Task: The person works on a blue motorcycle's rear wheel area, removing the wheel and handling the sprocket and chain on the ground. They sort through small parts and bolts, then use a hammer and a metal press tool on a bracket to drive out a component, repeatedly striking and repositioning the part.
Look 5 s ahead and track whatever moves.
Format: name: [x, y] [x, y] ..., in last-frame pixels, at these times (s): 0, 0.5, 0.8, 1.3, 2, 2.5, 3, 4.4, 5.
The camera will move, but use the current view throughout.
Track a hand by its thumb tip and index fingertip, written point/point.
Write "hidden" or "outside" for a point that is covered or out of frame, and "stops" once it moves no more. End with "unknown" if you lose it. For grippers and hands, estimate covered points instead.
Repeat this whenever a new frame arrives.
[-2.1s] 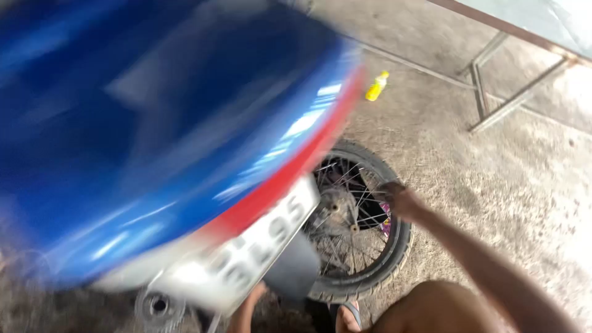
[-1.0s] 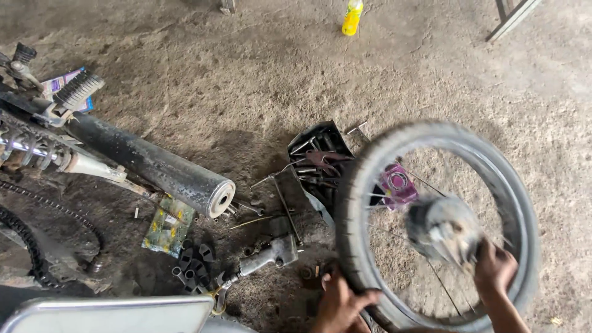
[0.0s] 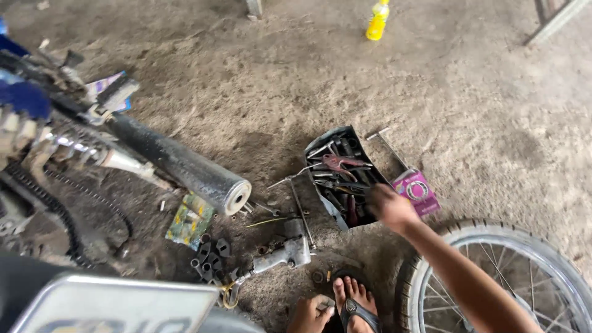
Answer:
sprocket with hub carrier: hidden hidden [168, 332] outside stops
pliers with blue and yellow handles: hidden hidden [368, 221] [173, 329] [133, 266] [137, 268] [137, 265] outside outside
threaded axle sleeve with nut: hidden hidden hidden hidden [127, 246] [127, 246] [127, 246] [136, 249] [139, 240]
left hand: [331, 310]/[331, 306] outside outside [127, 332]/[118, 318] [123, 297]/[121, 271] [102, 294]/[122, 287] [95, 276]/[121, 295] [120, 319]/[115, 329] [136, 329]/[135, 319]
right hand: [372, 201]/[368, 193] [348, 198]/[358, 191] [371, 240]/[363, 217] outside [105, 301]/[105, 296] [110, 294]/[109, 292] [100, 285]/[86, 294] [121, 234]/[120, 237] [134, 232]/[133, 230]

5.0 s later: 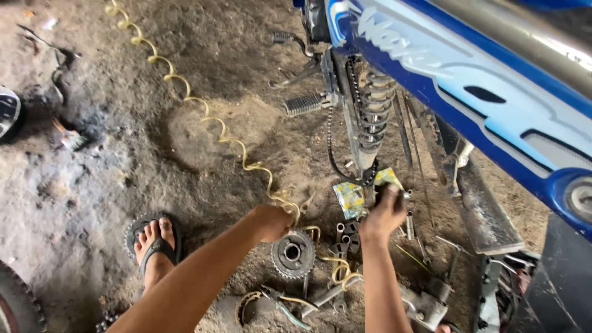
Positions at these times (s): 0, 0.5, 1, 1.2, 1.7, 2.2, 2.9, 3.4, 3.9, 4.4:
sprocket with hub carrier: [292, 253] [292, 253] [292, 253] [292, 253] [292, 253] [295, 250] [343, 261] [395, 309] outside outside
threaded axle sleeve with nut: [384, 191] [369, 236] [341, 244] [335, 242] [326, 251] hidden hidden hidden hidden hidden
left hand: [288, 231]/[286, 222] [352, 248]/[351, 220] [352, 262]/[351, 237] [345, 257]/[342, 235] [312, 244]/[312, 214] [264, 256]/[263, 236] [295, 223]/[316, 205] [352, 267]/[361, 223] [374, 292]/[396, 262] outside/[387, 250]
right hand: [395, 185]/[387, 181] [390, 228]/[378, 219] [360, 246]/[361, 235] [354, 247]/[355, 234] [321, 249]/[318, 237] [305, 254]/[315, 252] [354, 328]/outside outside outside outside

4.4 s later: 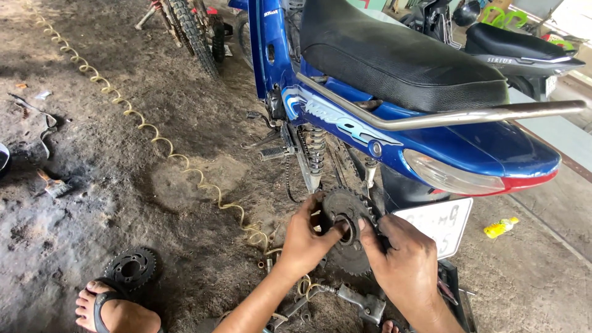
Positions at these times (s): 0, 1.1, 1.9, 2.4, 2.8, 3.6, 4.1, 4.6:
sprocket with hub carrier: [347, 231] [336, 231] [339, 230] [338, 229] [337, 231] [326, 238] [312, 240] [305, 236]
left hand: [345, 227]/[329, 194] [339, 232]/[322, 195] [336, 229]/[322, 191] [321, 232]/[319, 187] [318, 229]/[316, 192] [286, 205]/[320, 205] [296, 213]/[316, 206] [292, 210]/[312, 210]
right hand: [363, 224]/[380, 234] [355, 233]/[371, 245] [360, 229]/[374, 242] [361, 240]/[380, 245] [360, 241]/[378, 249] [363, 227]/[373, 240] [343, 228]/[353, 218] [342, 224]/[344, 208]

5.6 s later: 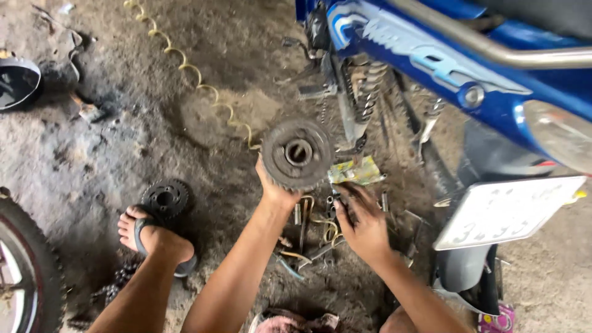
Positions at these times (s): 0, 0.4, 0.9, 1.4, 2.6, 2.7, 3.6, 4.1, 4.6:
sprocket with hub carrier: [297, 154] [276, 149] [284, 165] [323, 219] [257, 209] [256, 212] [332, 199] [293, 209] [258, 245]
metal-handled hammer: hidden hidden hidden hidden [466, 273] [466, 272] [373, 309] [311, 266] [296, 280]
left hand: [267, 144]/[289, 133] [250, 139]/[266, 131] [261, 144]/[281, 141] [306, 194]/[323, 198] [241, 182]/[246, 173] [241, 187]/[244, 176] [293, 158]/[323, 171] [262, 172]/[293, 183] [244, 220]/[245, 235]
right hand: [338, 203]/[338, 185] [284, 240]/[285, 223] [323, 226]/[323, 226] [379, 218]/[381, 207] [461, 285]/[468, 285] [459, 280]/[469, 282] [376, 315]/[379, 316] [320, 290]/[325, 277] [280, 232]/[272, 238]

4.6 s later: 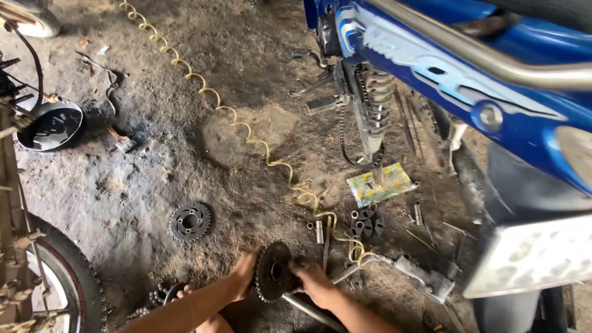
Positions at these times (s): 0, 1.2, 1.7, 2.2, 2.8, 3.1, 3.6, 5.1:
sprocket with hub carrier: [274, 271] hidden [269, 254] stops
threaded axle sleeve with nut: hidden [329, 191] [345, 207] [348, 206] [351, 208] [353, 209] [352, 214] [345, 213]
left hand: [258, 246]/[261, 259] [310, 185]/[304, 181] [338, 218]/[329, 193] [344, 218]/[337, 195] [350, 218]/[341, 196] [350, 221]/[341, 199] [346, 222]/[341, 200] [340, 221]/[334, 199]
right hand: [293, 259]/[287, 264] [348, 202]/[357, 188] [363, 228]/[369, 204] [371, 223]/[376, 204] [378, 222]/[381, 200] [377, 222]/[382, 201] [369, 230]/[379, 210] [396, 218]/[394, 206]

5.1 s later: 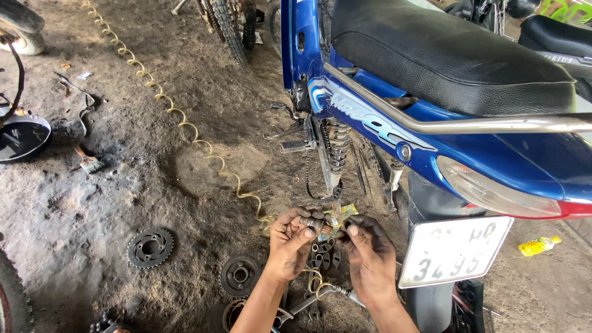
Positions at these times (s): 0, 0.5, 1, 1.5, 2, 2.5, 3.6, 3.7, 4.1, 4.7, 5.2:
threaded axle sleeve with nut: [317, 225] [324, 224] [323, 225] [326, 233] [325, 233] [328, 234] [325, 236] [324, 237] [319, 236] [317, 243] [311, 253]
left hand: [313, 231]/[309, 214] [318, 229]/[313, 214] [320, 232]/[316, 214] [321, 241]/[320, 226] [319, 240]/[319, 222] [323, 242]/[322, 224] [315, 231]/[317, 218] [314, 233]/[319, 220] [313, 238]/[313, 226] [286, 210]/[303, 213] [275, 214]/[288, 235]
right hand: [356, 228]/[354, 221] [347, 232]/[345, 220] [337, 239]/[343, 223] [349, 229]/[336, 246] [353, 228]/[342, 256] [356, 229]/[338, 259] [330, 245]/[343, 235] [324, 247]/[336, 240] [334, 239]/[329, 257] [315, 252]/[329, 237] [313, 260]/[323, 249]

